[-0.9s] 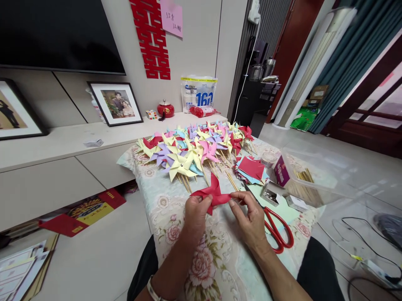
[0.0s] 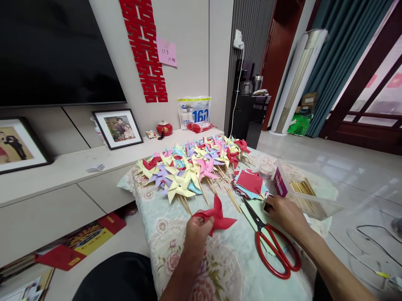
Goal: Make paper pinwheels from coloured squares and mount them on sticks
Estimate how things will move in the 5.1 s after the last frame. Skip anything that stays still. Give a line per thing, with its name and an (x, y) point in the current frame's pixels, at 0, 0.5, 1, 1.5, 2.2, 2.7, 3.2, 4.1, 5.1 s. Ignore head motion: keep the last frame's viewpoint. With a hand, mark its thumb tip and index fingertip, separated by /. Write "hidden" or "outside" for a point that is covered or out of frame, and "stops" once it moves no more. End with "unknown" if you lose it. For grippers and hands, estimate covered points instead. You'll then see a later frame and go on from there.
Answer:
red paper pinwheel: (215, 218) (228, 196) (227, 203) (227, 202) (226, 202) (225, 202) (223, 200) stops
left hand: (216, 216)/(215, 214) (230, 195)/(230, 200) (229, 199)/(230, 204) (229, 200)/(228, 205) (228, 200)/(229, 204) (226, 200)/(227, 206) (224, 203)/(221, 212) (224, 204)/(223, 211) (228, 201)/(228, 207)
right hand: (274, 207)/(269, 210) (270, 205)/(267, 209) (268, 204)/(266, 211) (271, 207)/(268, 214) (271, 205)/(269, 211) (257, 199)/(259, 207) (230, 204)/(234, 211) (232, 204)/(234, 207) (234, 201)/(233, 208)

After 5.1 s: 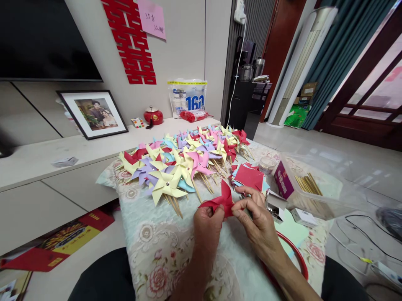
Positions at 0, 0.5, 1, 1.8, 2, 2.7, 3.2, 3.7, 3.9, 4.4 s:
red paper pinwheel: (222, 201) (226, 202) (226, 202) (227, 203) (227, 203) (231, 203) (232, 205) (233, 205) stops
left hand: (226, 204)/(226, 211) (230, 209)/(228, 213) (231, 209)/(230, 212) (231, 211)/(229, 214) (231, 211)/(229, 214) (232, 209)/(229, 213) (234, 210)/(228, 211) stops
right hand: (234, 206)/(232, 214) (231, 208)/(231, 215) (232, 207)/(233, 215) (234, 208)/(235, 216) (234, 209)/(235, 217) (233, 207)/(240, 182) (233, 209)/(236, 187) (234, 209)/(236, 189) (235, 208)/(236, 189) (236, 207)/(234, 192)

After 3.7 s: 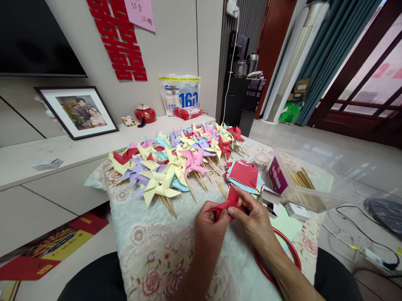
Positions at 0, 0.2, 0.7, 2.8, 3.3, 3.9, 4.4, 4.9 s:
red paper pinwheel: (227, 203) (228, 203) (229, 205) (224, 208) (225, 207) (219, 204) (208, 199) (226, 204)
wooden stick: hidden hidden hidden hidden hidden (286, 157) (218, 212) hidden
left hand: (229, 209)/(224, 213) (231, 209)/(225, 213) (231, 209)/(225, 212) (225, 207)/(226, 208) (224, 207)/(225, 209) (221, 203)/(221, 201) (209, 197)/(208, 192) (225, 206)/(220, 205)

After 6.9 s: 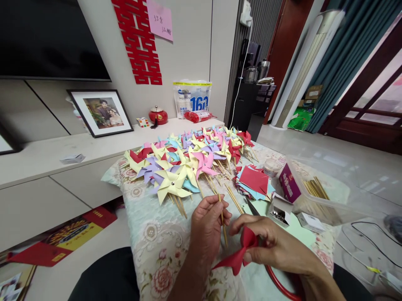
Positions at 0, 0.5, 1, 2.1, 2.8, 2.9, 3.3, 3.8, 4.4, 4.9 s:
red paper pinwheel: (240, 253) (244, 230) (247, 227) (246, 228) (246, 230) (246, 230) (247, 230) (251, 232) stops
wooden stick: (223, 221) (232, 207) (240, 211) (242, 215) (242, 216) (242, 217) (243, 218) (244, 219) stops
left hand: (226, 202)/(224, 199) (235, 210)/(233, 207) (240, 214)/(239, 212) (243, 216)/(243, 217) (243, 219)/(243, 220) (243, 219)/(243, 220) (243, 220)/(244, 220) (243, 223)/(247, 223) (244, 227)/(249, 223) (241, 228)/(250, 225)
right hand: (241, 260)/(247, 262) (249, 224)/(246, 227) (252, 216)/(247, 219) (254, 218)/(248, 222) (255, 219)/(249, 224) (256, 219)/(249, 224) (256, 221)/(249, 225) (256, 223)/(251, 224) (256, 221)/(254, 228) (257, 223)/(255, 230)

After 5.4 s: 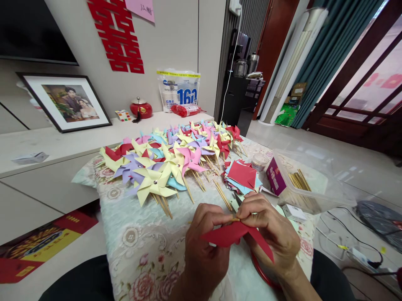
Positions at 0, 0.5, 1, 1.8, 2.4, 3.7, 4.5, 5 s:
red paper pinwheel: (236, 232) (239, 232) (235, 217) (225, 202) (225, 202) (228, 201) (212, 196) (211, 195)
wooden stick: (230, 221) (215, 221) hidden hidden hidden hidden (219, 229) (220, 229)
metal thumbtack: hidden hidden hidden (226, 202) (225, 203) (227, 202) (212, 195) (211, 194)
left hand: (229, 227)/(237, 224) (228, 226)/(237, 224) (229, 219)/(238, 222) (234, 219)/(229, 210) (230, 221)/(226, 212) (232, 216)/(222, 200) (222, 210)/(215, 197) (223, 209)/(215, 197)
right hand: (243, 223)/(241, 229) (251, 223)/(244, 226) (244, 209)/(241, 204) (237, 202)/(231, 190) (244, 204)/(232, 190) (228, 211)/(236, 182) (236, 205)/(234, 186) (237, 208)/(232, 189)

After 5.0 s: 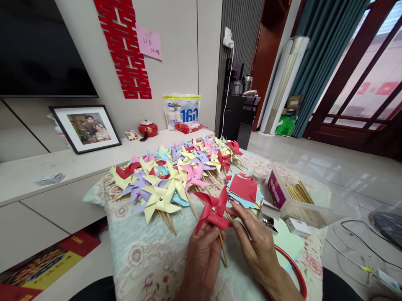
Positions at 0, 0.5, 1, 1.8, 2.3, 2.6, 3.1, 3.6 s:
red paper pinwheel: (213, 210) (214, 211) (201, 205) (206, 198) (216, 168) (212, 170) stops
wooden stick: (222, 243) (222, 244) (212, 234) (215, 222) (223, 183) (220, 184) stops
metal thumbtack: (213, 209) (214, 210) (202, 204) (207, 198) (216, 168) hidden hidden hidden
left hand: (224, 224)/(217, 212) (225, 225)/(216, 210) (212, 220)/(203, 213) (210, 218)/(205, 209) (217, 222)/(213, 213) (218, 223)/(215, 215) stops
right hand: (237, 222)/(232, 203) (236, 224)/(229, 208) (216, 244)/(221, 252) (223, 228)/(226, 235) (224, 191)/(225, 194) (223, 189)/(223, 194) (223, 187)/(221, 191) (224, 188)/(222, 189)

